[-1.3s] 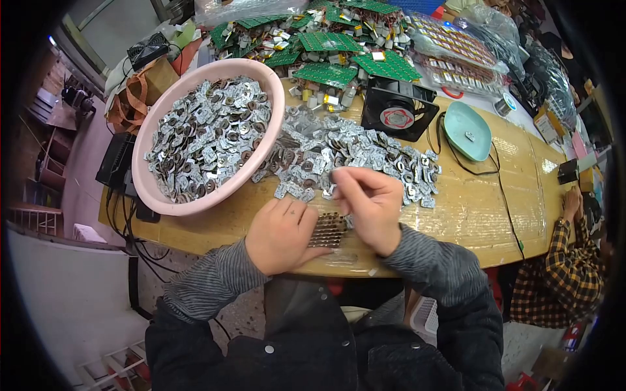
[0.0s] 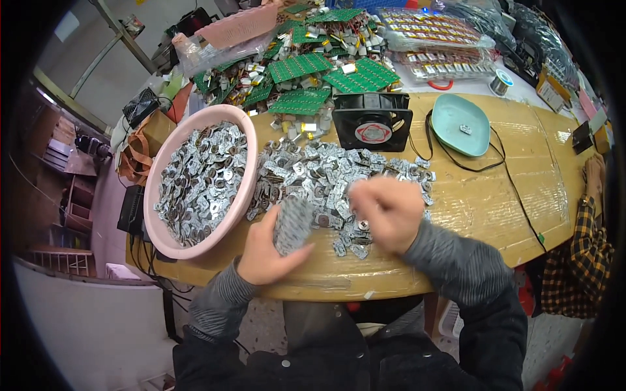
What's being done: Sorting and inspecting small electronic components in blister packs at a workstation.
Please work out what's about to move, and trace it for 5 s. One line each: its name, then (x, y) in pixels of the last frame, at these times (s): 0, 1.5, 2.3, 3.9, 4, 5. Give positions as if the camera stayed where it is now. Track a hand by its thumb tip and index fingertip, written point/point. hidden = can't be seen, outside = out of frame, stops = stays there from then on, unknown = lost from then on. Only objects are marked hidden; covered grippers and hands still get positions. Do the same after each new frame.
stack of white circuit board panels: (292, 225) (307, 239) (307, 241) (299, 234) stops
silver coin cell battery: hidden (377, 173) hidden (367, 182) stops
left hand: (307, 243)/(296, 208) (295, 257)/(299, 222) (304, 257)/(303, 215) (292, 265)/(288, 247) (292, 265)/(289, 247) (285, 267)/(289, 247)
right hand: (353, 194)/(350, 191) (376, 180)/(373, 174) unknown

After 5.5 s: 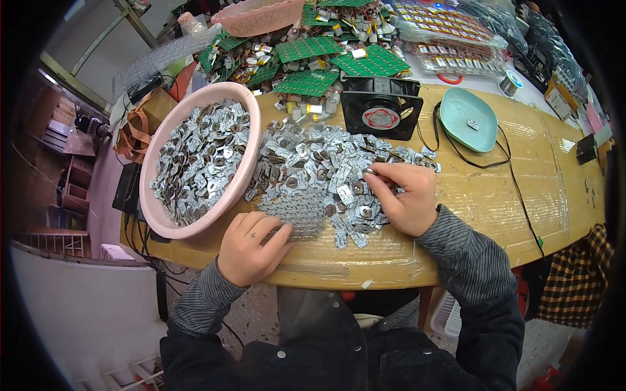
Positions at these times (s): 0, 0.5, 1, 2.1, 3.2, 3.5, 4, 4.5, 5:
stack of white circuit board panels: (294, 213) (294, 213) (294, 216) (343, 163) (352, 198) (354, 191) (368, 191) (399, 217) (402, 231)
silver coin cell battery: (369, 171) (369, 171) hidden (405, 141) (396, 182) (395, 181) (408, 185) (429, 189) hidden
left hand: (285, 244)/(289, 223) (286, 244)/(286, 221) (285, 246)/(285, 227) (355, 183)/(352, 150) (369, 230)/(359, 200) (372, 221)/(366, 189) (385, 223)/(377, 186) (406, 247)/(401, 217) (404, 256)/(399, 226)

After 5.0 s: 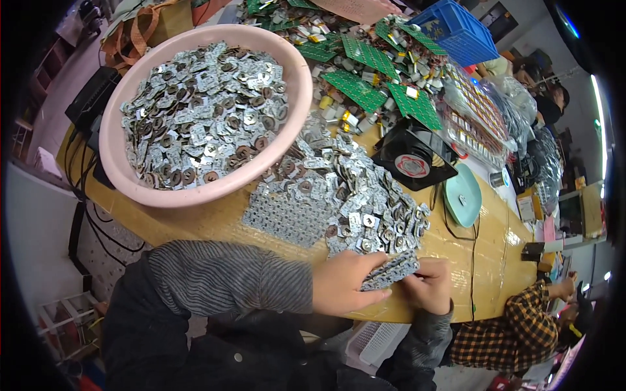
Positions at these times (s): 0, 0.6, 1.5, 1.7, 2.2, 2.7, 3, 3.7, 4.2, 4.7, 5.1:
stack of white circuit board panels: (389, 272) (384, 276) (362, 218) (389, 268) (386, 265) (383, 271) (377, 274) (387, 287) (388, 294) (386, 238) (376, 223)
left hand: (388, 296)/(384, 265) (376, 300)/(379, 269) (379, 247)/(380, 232) (386, 306)/(387, 296) (386, 268)/(390, 279) (375, 315)/(390, 277) (372, 311)/(386, 282) (375, 308)/(385, 278) (378, 321)/(380, 313) (381, 258)/(387, 246) (378, 245)/(376, 241)
right hand: (406, 268)/(406, 269) (376, 286)/(391, 256) (374, 265)/(409, 235) (368, 281)/(387, 217) (402, 246)/(410, 225) (375, 255)/(398, 225) (359, 266)/(367, 253) (379, 280)/(399, 258) (385, 301)/(394, 277) (415, 242)/(419, 234) (389, 264)/(394, 255)

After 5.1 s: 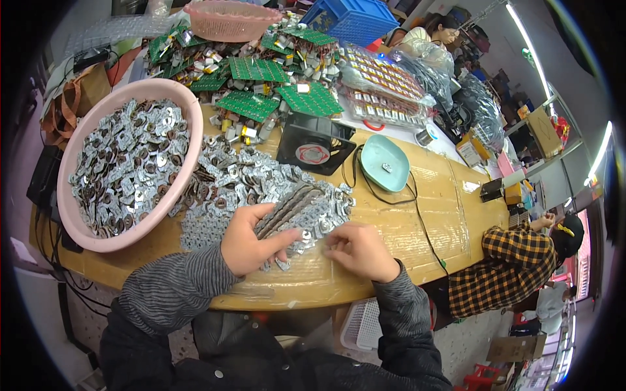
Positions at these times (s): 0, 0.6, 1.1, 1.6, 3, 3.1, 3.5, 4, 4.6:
stack of white circuit board panels: (291, 215) (293, 230) (291, 240) (285, 233) (304, 270) (305, 271) (309, 270) (314, 279) (314, 285)
silver coin cell battery: (327, 248) (344, 219) (336, 237) (324, 236) (329, 236) (329, 238) (330, 239) (330, 239) (327, 225)
left hand: (298, 234)/(298, 231) (295, 253)/(296, 246) (295, 256)/(295, 249) (294, 252)/(294, 245) (288, 281)/(296, 248) (289, 282)/(296, 249) (288, 276)/(296, 252) (286, 278)/(299, 265) (295, 285)/(306, 269)
right hand: (329, 249)/(331, 240) (343, 225)/(338, 221) (341, 236)/(338, 235) (328, 243)/(326, 240) (329, 238)/(326, 243) (330, 238)/(327, 241) (331, 243)/(327, 243) (328, 243)/(325, 246) (328, 229)/(322, 234)

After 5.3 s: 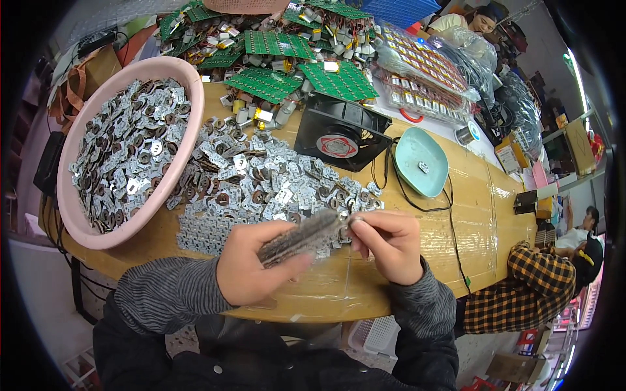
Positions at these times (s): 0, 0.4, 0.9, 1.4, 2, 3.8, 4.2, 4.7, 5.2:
stack of white circuit board panels: (300, 239) (300, 237) (297, 242) (299, 244) (300, 271) (322, 312) (326, 313) (313, 266) (322, 306)
silver coin cell battery: (351, 220) (346, 234) (340, 248) (337, 249) (333, 244) hidden hidden hidden (337, 248)
left hand: (306, 263)/(307, 249) (302, 256)/(309, 248) (303, 266)/(305, 248) (304, 266)/(306, 251) (291, 273)/(303, 254) (305, 295)/(307, 282) (298, 292)/(315, 279) (296, 275)/(308, 252) (305, 287)/(312, 267)
right hand: (358, 223)/(346, 222) (352, 238)/(339, 239) (345, 243)/(337, 255) (335, 253)/(327, 257) (332, 247)/(324, 258) (335, 291)/(332, 280) (341, 288)/(333, 276) (338, 264)/(336, 257) (334, 256)/(332, 247)

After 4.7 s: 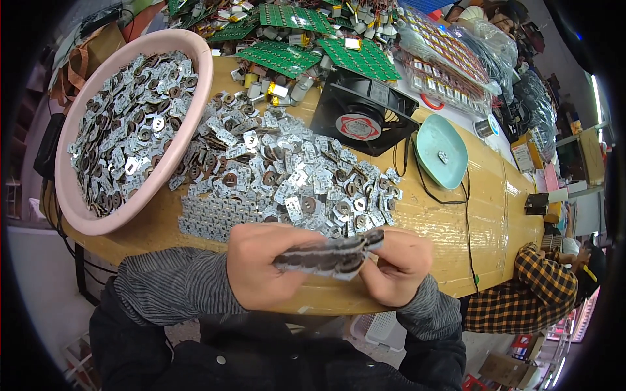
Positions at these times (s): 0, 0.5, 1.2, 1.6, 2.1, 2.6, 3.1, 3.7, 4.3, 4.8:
stack of white circuit board panels: (328, 257) (336, 302) (337, 301) (336, 300) (339, 300) (319, 246) (322, 240) (307, 238) (328, 269) (327, 271)
silver coin cell battery: hidden (354, 239) (353, 254) (350, 253) (354, 230) (401, 243) (393, 230) (363, 240) (373, 236) (373, 245)
left hand: (309, 267)/(323, 243) (318, 280)/(328, 260) (314, 276)/(327, 269) (314, 277)/(326, 271) (308, 278)/(325, 265) (323, 270)/(321, 253) (317, 270)/(321, 251) (312, 263)/(313, 251) (288, 273)/(315, 245) (284, 276)/(315, 245)
right hand: (354, 256)/(353, 249) (352, 248)/(349, 237) (349, 260)/(348, 253) (347, 260)/(348, 252) (352, 236)/(350, 229) (393, 249)/(392, 236) (392, 236)/(387, 230) (358, 251)/(365, 240) (370, 245)/(360, 246) (371, 250)/(366, 246)

